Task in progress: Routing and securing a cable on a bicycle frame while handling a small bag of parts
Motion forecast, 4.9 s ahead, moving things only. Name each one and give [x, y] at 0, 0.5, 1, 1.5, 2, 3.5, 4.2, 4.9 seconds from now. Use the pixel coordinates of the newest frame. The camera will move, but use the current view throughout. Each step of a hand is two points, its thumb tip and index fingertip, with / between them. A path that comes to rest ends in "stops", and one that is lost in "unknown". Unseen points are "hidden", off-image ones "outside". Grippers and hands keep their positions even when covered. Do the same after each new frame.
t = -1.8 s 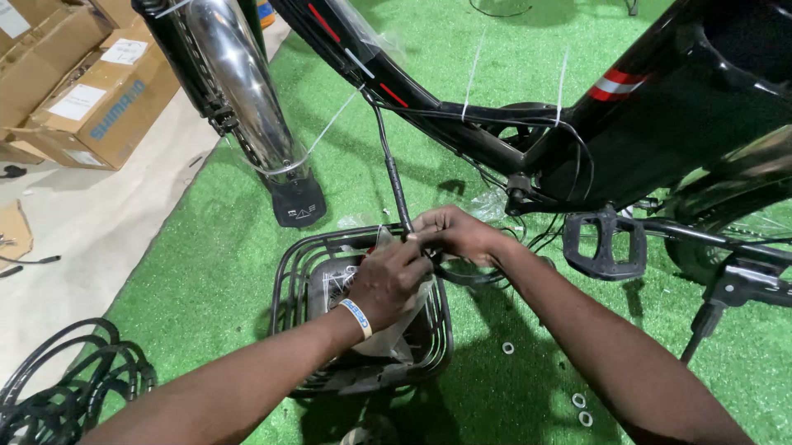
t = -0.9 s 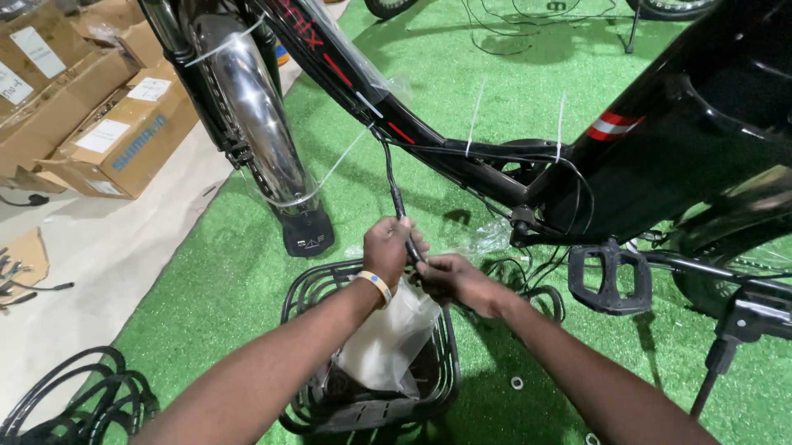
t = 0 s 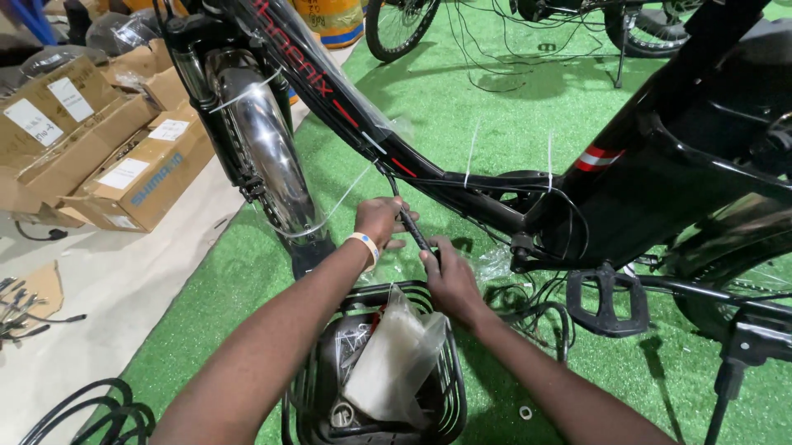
black spiral-wrapped cable bundle: [418, 237] [411, 231] [427, 272] [478, 284] [490, 295] [455, 280] stops
left hand: [398, 199]/[407, 206] [411, 223]/[413, 233] [395, 199]/[411, 214] [418, 210]/[437, 220] [420, 231]/[443, 236] [483, 310]/[476, 308] [479, 321]/[480, 315] [469, 312]/[458, 295]
right hand: [423, 257]/[423, 250] [404, 238]/[410, 239] [449, 311]/[464, 312] [510, 342]/[530, 353] [534, 361]/[538, 370] [472, 288]/[473, 269] [461, 287]/[456, 282] [468, 295]/[462, 281]

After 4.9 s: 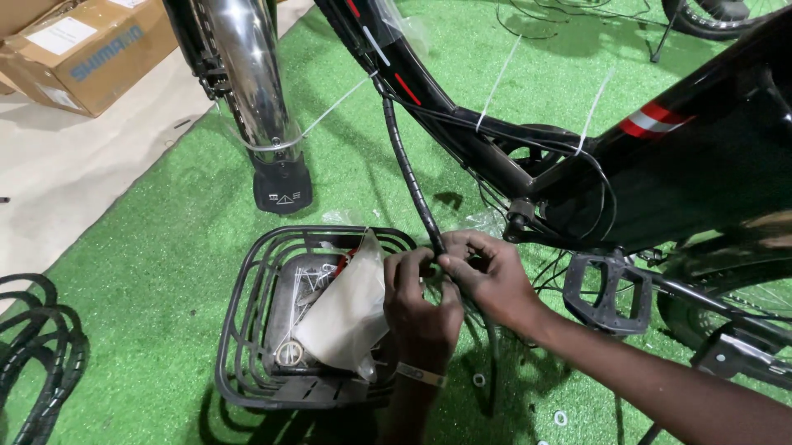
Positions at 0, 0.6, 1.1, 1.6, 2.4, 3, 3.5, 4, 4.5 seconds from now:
black spiral-wrapped cable bundle: [433, 235] [442, 234] [436, 235] [430, 241] [438, 255] [441, 254] [453, 264] stops
left hand: [440, 278]/[432, 256] [437, 280]/[439, 271] [431, 273]/[437, 272] [432, 275]/[436, 281] [457, 302]/[447, 288] [459, 305]/[453, 298] [482, 313]/[476, 313] [466, 318]/[469, 319] [483, 321]/[492, 320]
right hand: [444, 258]/[439, 241] [453, 251]/[447, 272] [440, 264]/[442, 268] [442, 269]/[436, 256] [458, 282]/[450, 262] [458, 287]/[452, 266] [498, 334]/[488, 301] [502, 347]/[502, 327] [518, 316]/[515, 296]

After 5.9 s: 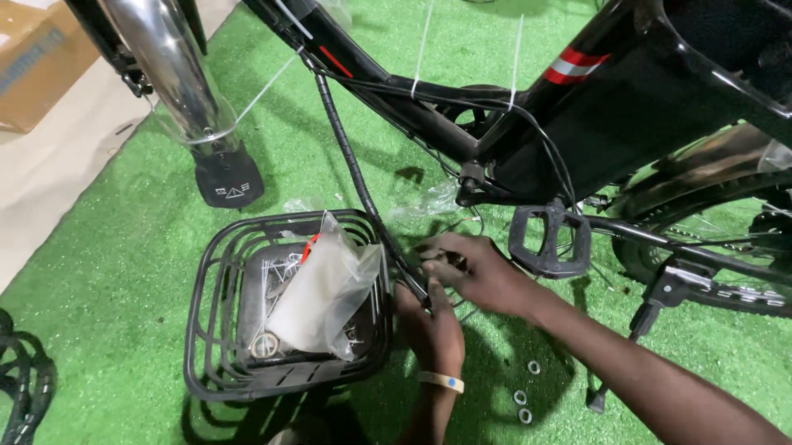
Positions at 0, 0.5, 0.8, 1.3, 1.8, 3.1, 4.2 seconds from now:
black spiral-wrapped cable bundle: [381, 230] [378, 226] [380, 220] [376, 219] [366, 222] [389, 219] [384, 224]
left hand: [431, 282]/[414, 273] [407, 278]/[413, 274] [406, 268]/[402, 254] [406, 257]/[406, 262] [388, 261]/[400, 263] [394, 263]/[393, 257] [422, 269]/[414, 272]
right hand: [428, 268]/[416, 251] [417, 268]/[412, 243] [415, 257]/[411, 246] [417, 270]/[409, 254] [415, 267]/[409, 251] [414, 260]/[410, 261] [427, 265]/[423, 266]

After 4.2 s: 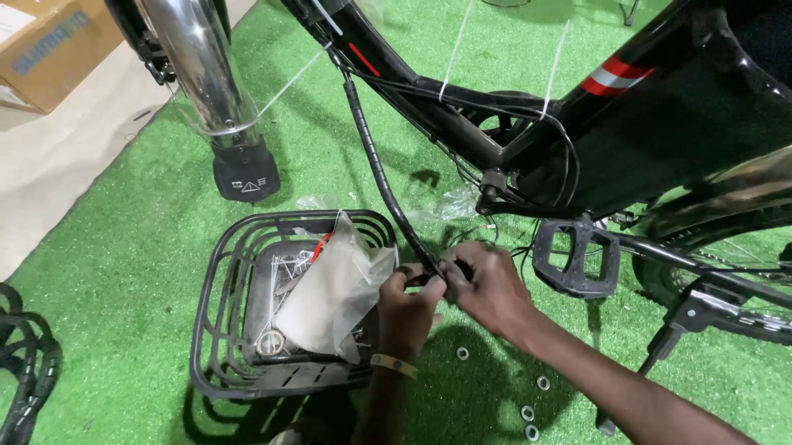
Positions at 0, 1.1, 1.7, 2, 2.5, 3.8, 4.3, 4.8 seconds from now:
black spiral-wrapped cable bundle: [403, 226] [397, 228] [419, 227] [423, 232] [416, 234] stops
left hand: [440, 275]/[430, 277] [426, 275]/[424, 277] [429, 278]/[434, 291] [427, 277]/[437, 288] [426, 277]/[434, 289] [442, 292]/[442, 309] [445, 280]/[453, 301] [457, 293]/[453, 285]
right hand: [446, 271]/[442, 272] [443, 270]/[445, 276] [452, 280]/[455, 268] [453, 274]/[458, 266] [464, 309]/[461, 287] [494, 306]/[465, 296] [506, 307]/[454, 286] [482, 304]/[470, 283]

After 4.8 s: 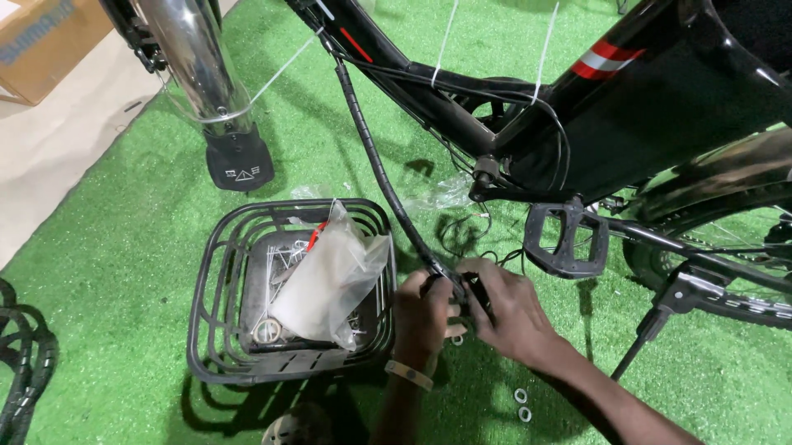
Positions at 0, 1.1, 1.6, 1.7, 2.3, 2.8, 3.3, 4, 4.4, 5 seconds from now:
black spiral-wrapped cable bundle: [405, 222] [406, 228] [417, 225] [418, 227] [405, 227] [416, 229] [427, 228] [398, 226] [398, 225] [394, 212]
left hand: [452, 278]/[448, 272] [449, 296]/[453, 285] [450, 293]/[437, 300] [448, 295]/[437, 300] [453, 295]/[444, 282] [447, 300]/[454, 300] [450, 293]/[455, 292] [466, 296]/[460, 304] [468, 293]/[464, 296] [465, 249]/[456, 252]
right hand: [476, 289]/[464, 269] [462, 288]/[453, 277] [467, 292]/[461, 276] [465, 289]/[465, 281] [466, 289]/[464, 294] [472, 294]/[470, 292] [479, 294]/[477, 293] [478, 294]/[474, 294] [494, 309]/[493, 298] [539, 322]/[529, 288]

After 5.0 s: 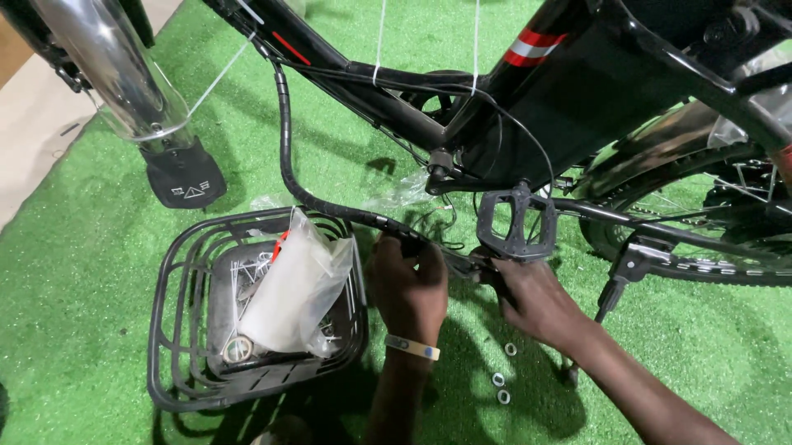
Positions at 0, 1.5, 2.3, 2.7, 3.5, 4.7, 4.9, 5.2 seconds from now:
left hand: [424, 245]/[416, 249] [415, 268]/[411, 262] [438, 270]/[432, 268] [433, 277]/[429, 294] [428, 270]/[423, 289] [424, 269]/[425, 284] [410, 262]/[411, 263] [410, 261]/[407, 258]
right hand: [507, 308]/[495, 277] [439, 268]/[442, 261] [458, 283]/[456, 274] [448, 281]/[444, 282] [443, 277]/[444, 269] [443, 276]/[441, 262] [449, 293]/[455, 275] [470, 296]/[473, 292]

